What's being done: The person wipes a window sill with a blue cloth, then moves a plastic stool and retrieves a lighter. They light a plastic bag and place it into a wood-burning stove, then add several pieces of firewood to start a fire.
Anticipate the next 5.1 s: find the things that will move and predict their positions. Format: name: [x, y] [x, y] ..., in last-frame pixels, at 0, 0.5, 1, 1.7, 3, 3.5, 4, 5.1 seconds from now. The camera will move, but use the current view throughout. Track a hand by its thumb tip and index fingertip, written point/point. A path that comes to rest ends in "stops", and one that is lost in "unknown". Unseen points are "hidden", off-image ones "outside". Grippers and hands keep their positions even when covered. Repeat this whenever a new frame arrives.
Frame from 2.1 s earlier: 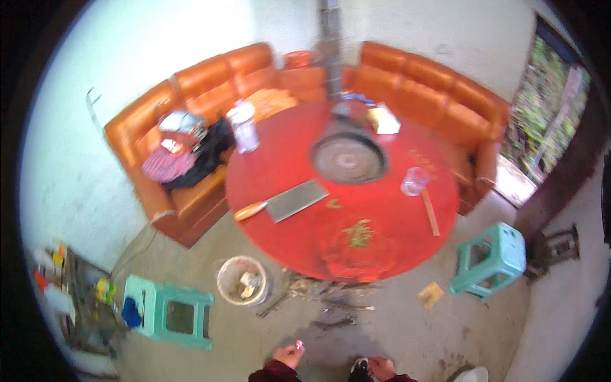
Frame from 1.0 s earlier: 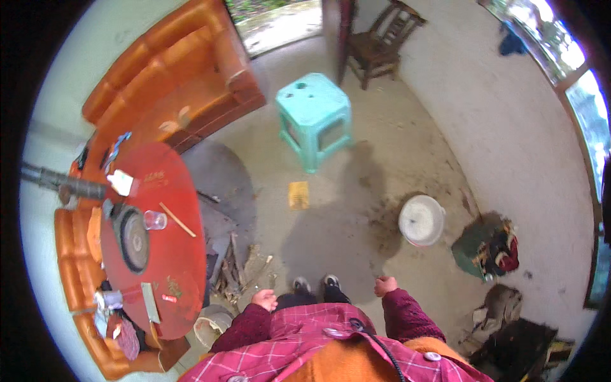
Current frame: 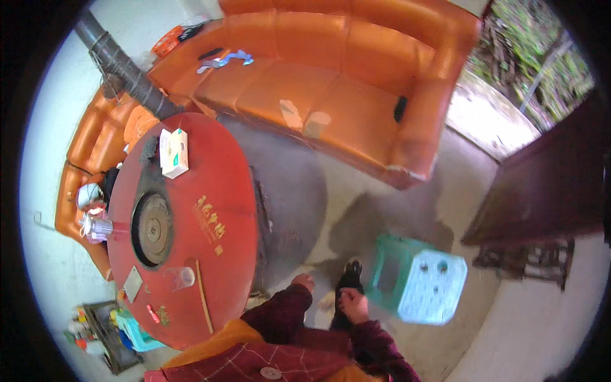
bunch of dry twig scraps: hidden [286, 246] [286, 237] [309, 268] hidden [313, 309] [262, 377] [205, 355]
left hand: [312, 281]/[311, 280] [292, 263]/[288, 268] [291, 235]/[282, 235] [306, 274]/[306, 267] [334, 284]/[325, 279] [319, 305]/[316, 302] [266, 369]/[262, 362] [212, 369]/[214, 369]
right hand: [344, 294]/[342, 292] [341, 273]/[338, 271] [350, 254]/[346, 257] [346, 259]/[342, 260] [336, 275]/[336, 275] [321, 318]/[319, 313] outside/[264, 380] [208, 358]/[211, 356]

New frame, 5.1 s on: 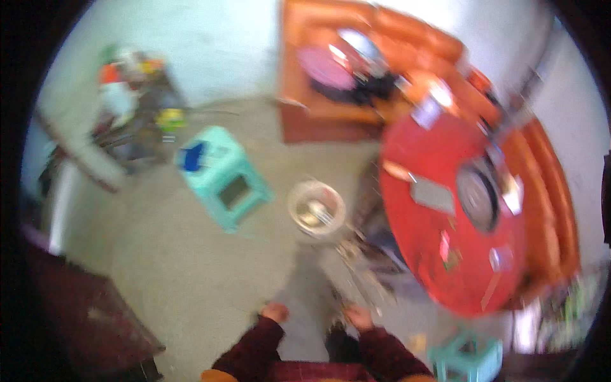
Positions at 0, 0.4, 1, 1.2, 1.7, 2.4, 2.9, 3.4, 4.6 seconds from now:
bunch of dry twig scraps: [344, 308] [360, 298] [419, 255] [425, 245] hidden hidden hidden hidden hidden
long thin stick: [361, 288] [361, 288] [361, 288] [361, 288] [361, 288] [361, 288] [361, 288] [354, 276] [333, 271]
thick brown log: hidden hidden [373, 263] [373, 263] [373, 263] [373, 263] [373, 263] [373, 263] [361, 268]
left hand: [282, 314]/[283, 315] [296, 294]/[298, 295] [308, 266]/[309, 266] [299, 269]/[300, 269] [297, 267]/[297, 264] [298, 272]/[299, 268] [300, 273]/[301, 270] [297, 272]/[300, 270] [293, 271]/[296, 269]
right hand: [345, 314]/[344, 313] [360, 301]/[360, 303] [416, 256]/[414, 256] [427, 240]/[432, 237] [430, 235]/[433, 232] [343, 291]/[341, 288] [347, 296]/[351, 293] [349, 291]/[351, 290] [360, 262]/[368, 265]

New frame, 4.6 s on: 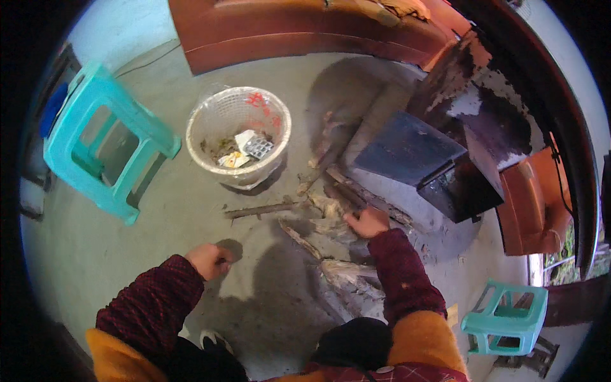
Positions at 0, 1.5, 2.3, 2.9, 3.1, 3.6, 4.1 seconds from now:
thick brown log: [351, 232] [342, 272] stops
long flat split firewood piece: [370, 198] [365, 234] [398, 250] stops
long round brown stick: [351, 196] [351, 196] [368, 235] [368, 246] [373, 234] stops
left hand: [226, 268]/[230, 262] [223, 267]/[227, 261] [223, 268]/[226, 262] [220, 272]/[222, 263] [229, 272]/[232, 269] [226, 284]/[230, 280] [210, 307]/[212, 296]
right hand: [347, 221]/[361, 225] [372, 279]/[379, 278] [375, 270]/[380, 267] [368, 273]/[372, 272] [367, 270]/[376, 260] [323, 260]/[319, 241] [253, 151]/[248, 139]

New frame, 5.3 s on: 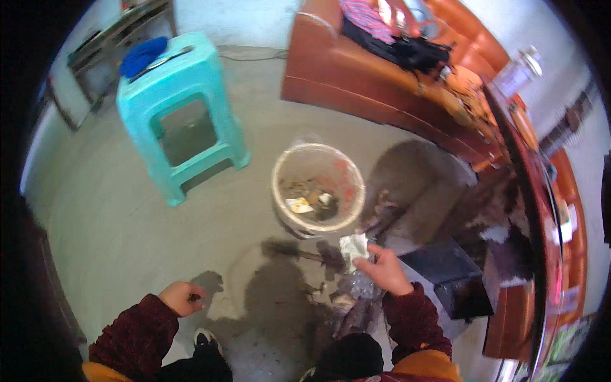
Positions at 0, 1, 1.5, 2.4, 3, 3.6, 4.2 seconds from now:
white paper and blister pack: [355, 258] [470, 270] hidden hidden hidden hidden hidden
left hand: [202, 309]/[202, 297] [258, 293]/[264, 285] [247, 293]/[254, 284] [248, 292]/[255, 288] outside outside/[353, 378] unknown
right hand: [357, 261]/[357, 252] [462, 278]/[464, 276] [479, 255]/[481, 254] [372, 319]/[378, 304] outside unknown

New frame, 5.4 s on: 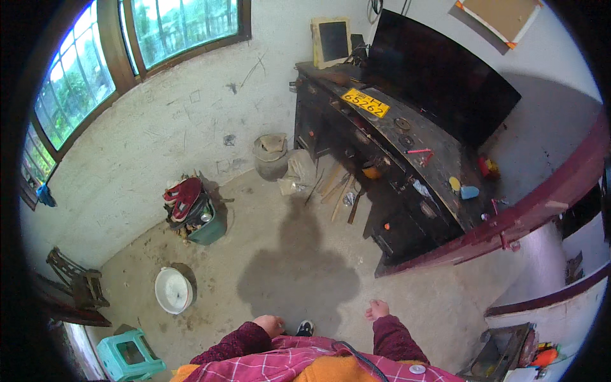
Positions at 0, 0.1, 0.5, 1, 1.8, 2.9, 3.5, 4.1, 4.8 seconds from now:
clear plastic bag: [421, 188] [421, 188] [421, 188] [421, 188] [421, 188] [396, 178] [378, 186] [375, 245] [424, 371]
left hand: [282, 331]/[281, 325] [282, 321]/[281, 316] [281, 252]/[280, 250] [266, 225]/[264, 224] [313, 202]/[312, 201] [331, 212]/[332, 215] [357, 200]/[360, 202] [378, 244]/[381, 247] [418, 364]/[413, 365]
right hand: [370, 301]/[368, 305] [367, 300]/[365, 305] [356, 266]/[355, 270] [337, 185]/[337, 187] [373, 215]/[372, 216] [371, 206]/[371, 205] [373, 219]/[380, 214] [378, 253]/[375, 252] [418, 370]/[418, 367]

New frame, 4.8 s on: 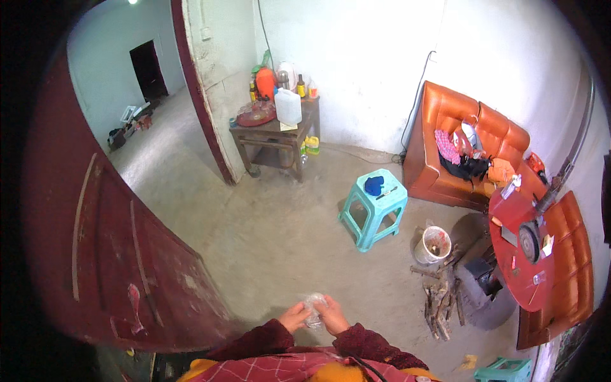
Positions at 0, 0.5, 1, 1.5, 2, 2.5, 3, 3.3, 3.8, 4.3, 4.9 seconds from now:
clear plastic bag: [314, 308] [338, 273] [415, 303] [461, 296] [464, 281] [466, 279] [468, 287] [487, 281] [487, 283] hidden hidden
left hand: [309, 310]/[312, 306] [335, 279]/[340, 277] [406, 305]/[410, 302] [441, 302]/[440, 298] [451, 289]/[450, 290] [454, 286]/[452, 287] [453, 298]/[452, 300] [461, 280]/[461, 280] [459, 285]/[459, 282] [457, 291]/[457, 288] [460, 294]/[462, 291]
right hand: [315, 303]/[312, 299] [343, 277]/[350, 267] [413, 308]/[411, 308] [454, 307]/[453, 309] [463, 289]/[466, 289] [463, 287]/[462, 288] [465, 300]/[466, 299] [483, 290]/[482, 292] [485, 290]/[487, 289] [493, 275]/[496, 272] [485, 287]/[488, 284]

